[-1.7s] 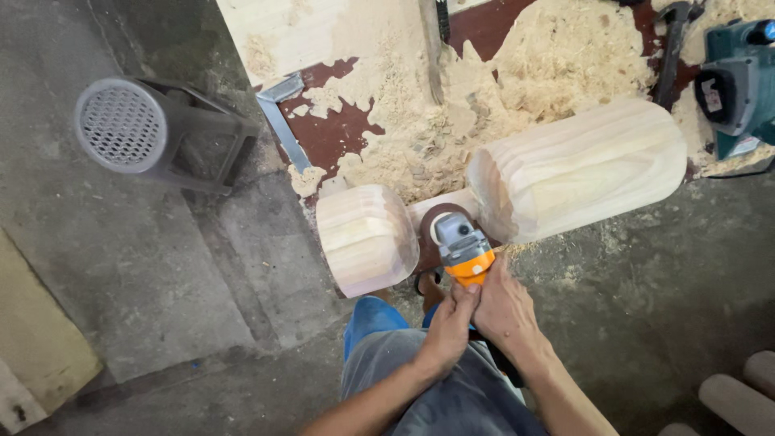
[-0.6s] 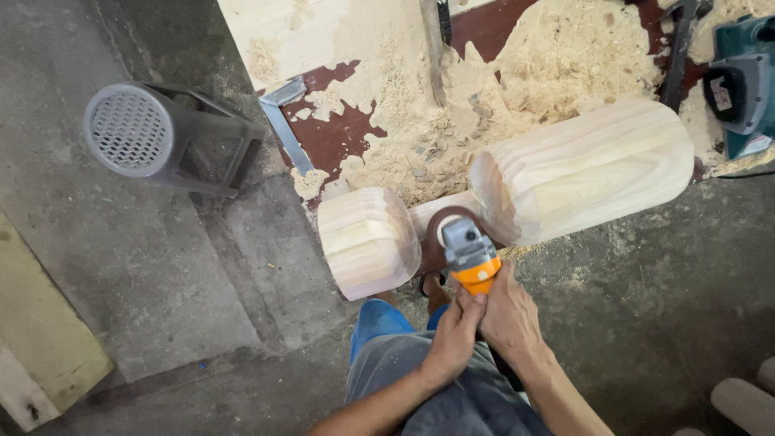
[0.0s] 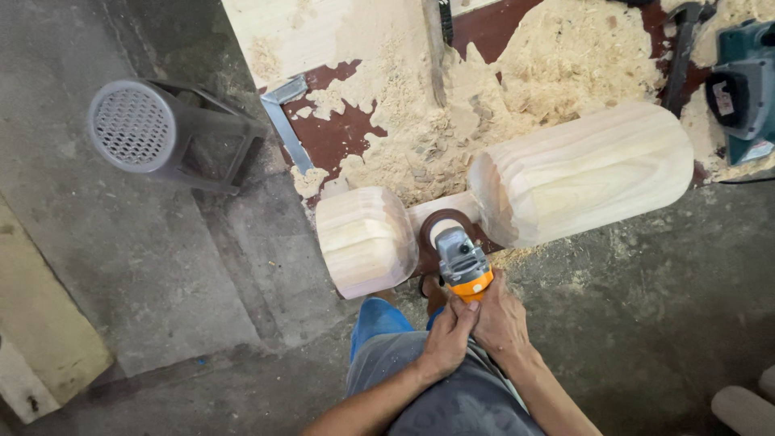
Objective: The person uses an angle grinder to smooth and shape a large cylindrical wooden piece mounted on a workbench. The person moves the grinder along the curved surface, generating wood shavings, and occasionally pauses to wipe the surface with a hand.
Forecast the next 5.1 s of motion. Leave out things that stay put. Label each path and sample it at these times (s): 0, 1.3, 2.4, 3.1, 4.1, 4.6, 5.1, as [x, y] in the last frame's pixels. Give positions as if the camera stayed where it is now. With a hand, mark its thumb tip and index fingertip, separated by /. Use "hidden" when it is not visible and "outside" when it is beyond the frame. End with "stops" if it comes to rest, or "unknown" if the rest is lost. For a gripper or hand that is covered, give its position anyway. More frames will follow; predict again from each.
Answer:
orange and grey angle grinder: [469, 277] [514, 329] [471, 259] [477, 250] [467, 235] [470, 261] [468, 274]
large cylindrical wooden piece with narrow neck: [518, 193] [502, 188] [511, 196] stops
left hand: [474, 303]/[475, 290] [424, 227]/[422, 208] [470, 285]/[475, 282] [476, 279]/[484, 285] [464, 261]/[478, 266] [468, 286]/[475, 279] [467, 301]/[467, 287]
right hand: [456, 299]/[495, 270] [494, 343]/[532, 327] [461, 279]/[503, 255] [462, 273]/[502, 250] [455, 254]/[496, 237] [456, 280]/[496, 262] [453, 293]/[489, 276]

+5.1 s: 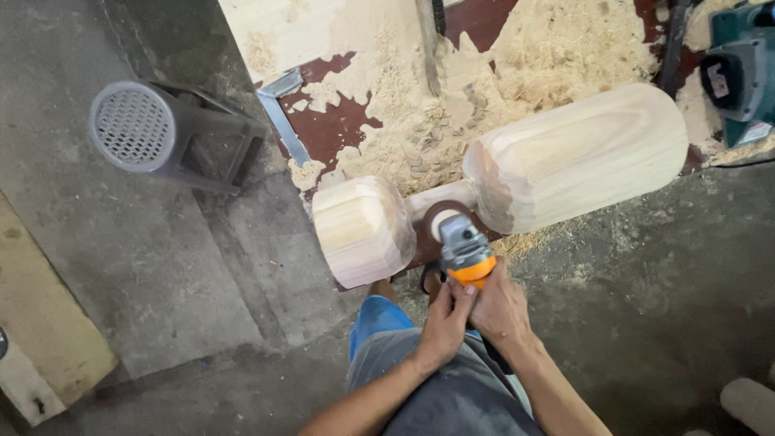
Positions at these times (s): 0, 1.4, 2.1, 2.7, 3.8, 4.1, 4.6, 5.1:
orange and grey angle grinder: [470, 263] [466, 254] [465, 250] [465, 250] [466, 242] [472, 259] [475, 256] [469, 240]
left hand: [470, 289]/[469, 275] [464, 280]/[465, 271] [462, 277]/[461, 269] [463, 276]/[457, 271] [469, 266]/[469, 252] [474, 283]/[471, 277] [475, 282]/[472, 273] [468, 267]/[475, 261]
right hand: [455, 282]/[492, 264] [449, 271]/[487, 250] [447, 267]/[487, 247] [449, 266]/[487, 246] [454, 265]/[493, 244] [463, 280]/[501, 258] [459, 276]/[496, 259] [458, 264]/[498, 247]

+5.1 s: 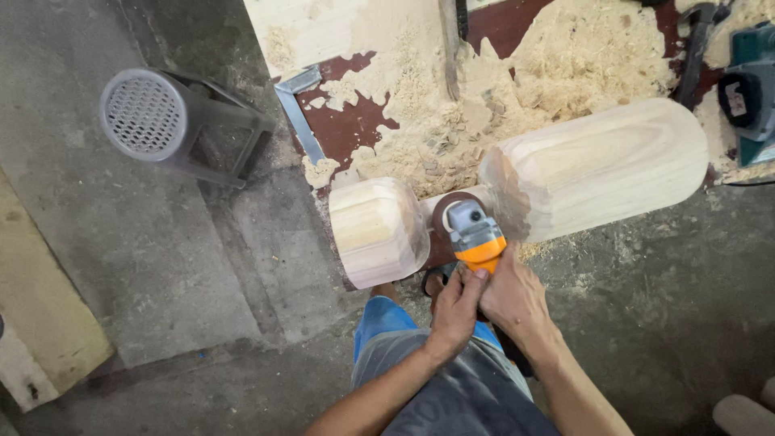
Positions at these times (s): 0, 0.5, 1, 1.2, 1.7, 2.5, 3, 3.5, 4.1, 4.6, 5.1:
orange and grey angle grinder: [480, 245] [479, 232] [479, 248] [479, 256] [481, 258] [488, 284] [521, 318] [508, 301] [474, 256] [468, 257] [479, 254]
large cylindrical wooden piece with narrow neck: [529, 188] [529, 188] [529, 188] [529, 188] [529, 188] [529, 188] [515, 179] [527, 185] stops
left hand: [478, 272]/[485, 266] [481, 258]/[491, 269] [479, 276]/[477, 262] [480, 279]/[479, 266] [477, 286]/[472, 284] [464, 288]/[442, 292] [434, 211]/[440, 179] [429, 220]/[422, 224] [474, 286]/[480, 271] [473, 286]/[480, 276] [478, 282]/[487, 279]
right hand: [467, 268]/[508, 253] [468, 256]/[508, 242] [464, 270]/[515, 244] [462, 277]/[509, 258] [465, 274]/[510, 258] [473, 303]/[508, 276] [503, 333]/[534, 323] [490, 315]/[525, 304] [457, 276]/[492, 263] [456, 277]/[494, 261] [462, 274]/[499, 264]

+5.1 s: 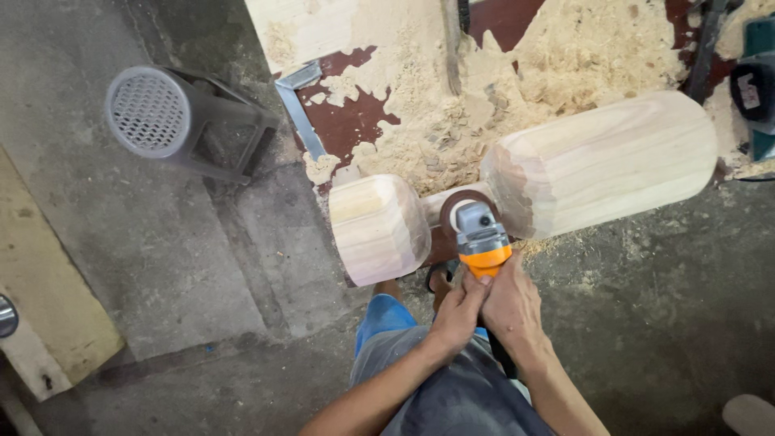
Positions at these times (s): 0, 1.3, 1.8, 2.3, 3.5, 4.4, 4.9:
orange and grey angle grinder: [484, 252] [476, 243] [482, 247] [478, 255] [475, 273] [480, 256] [478, 271]
left hand: [482, 280]/[492, 277] [481, 271]/[495, 267] [479, 275]/[483, 262] [483, 284]/[487, 270] [480, 296]/[483, 282] [476, 283]/[478, 269] [480, 297]/[477, 278]
right hand: [466, 272]/[504, 263] [467, 265]/[501, 253] [468, 271]/[506, 257] [466, 276]/[502, 265] [459, 290]/[493, 270] [464, 272]/[500, 259] [463, 287]/[497, 272]

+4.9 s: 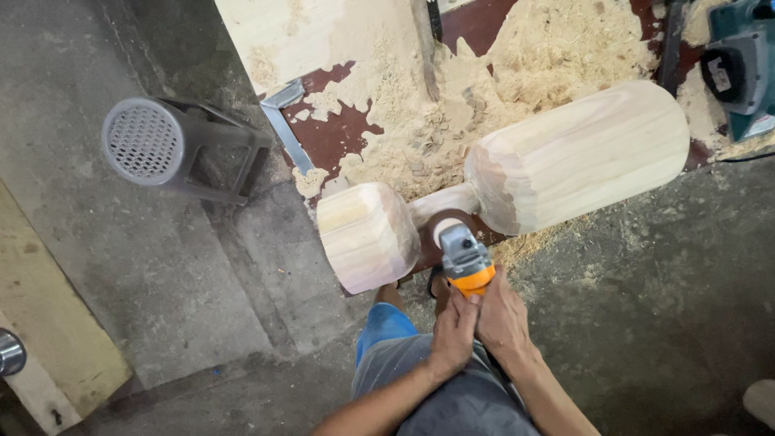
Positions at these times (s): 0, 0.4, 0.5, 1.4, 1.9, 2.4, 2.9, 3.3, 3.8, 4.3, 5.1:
orange and grey angle grinder: [471, 272] [466, 244] [465, 240] [520, 308] [519, 317] [473, 273] [469, 262] [473, 256] [472, 260] [477, 260] [468, 254]
large cylindrical wooden piece with narrow neck: [515, 180] [515, 180] [515, 180] [509, 176] [499, 172] [512, 178] stops
left hand: [475, 298]/[472, 280] [472, 272]/[479, 264] [471, 268]/[484, 262] [433, 211]/[432, 181] [420, 226]/[419, 199] [478, 316]/[479, 307] [474, 286]/[483, 273] [476, 280]/[485, 267] [477, 280]/[485, 267] [482, 283]/[490, 271] [477, 275]/[483, 261]
right hand: [457, 289]/[490, 273] [454, 265]/[502, 240] [454, 265]/[497, 244] [503, 327]/[541, 313] [501, 336]/[536, 313] [455, 291]/[493, 273] [460, 282]/[489, 266] stops

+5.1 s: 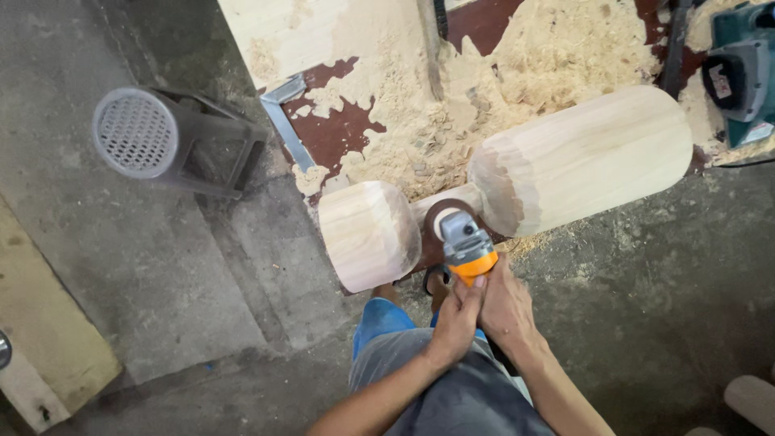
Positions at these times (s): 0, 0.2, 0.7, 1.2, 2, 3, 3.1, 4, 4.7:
orange and grey angle grinder: [471, 258] [479, 255] [471, 256] [481, 242] [478, 235] [475, 225] [472, 232] [474, 263] [467, 251]
left hand: [481, 280]/[487, 265] [484, 281]/[490, 270] [480, 278]/[486, 262] [486, 265]/[483, 255] [484, 262]/[499, 263] [479, 248]/[494, 252] [478, 258]/[494, 256] [477, 290]/[476, 271] [473, 276]/[478, 263]
right hand: [465, 281]/[494, 264] [468, 275]/[505, 257] [459, 278]/[493, 256] [465, 265]/[504, 242] [466, 262]/[503, 244] [462, 251]/[504, 235] [463, 258]/[502, 240] [462, 282]/[493, 268] [456, 270]/[488, 252]

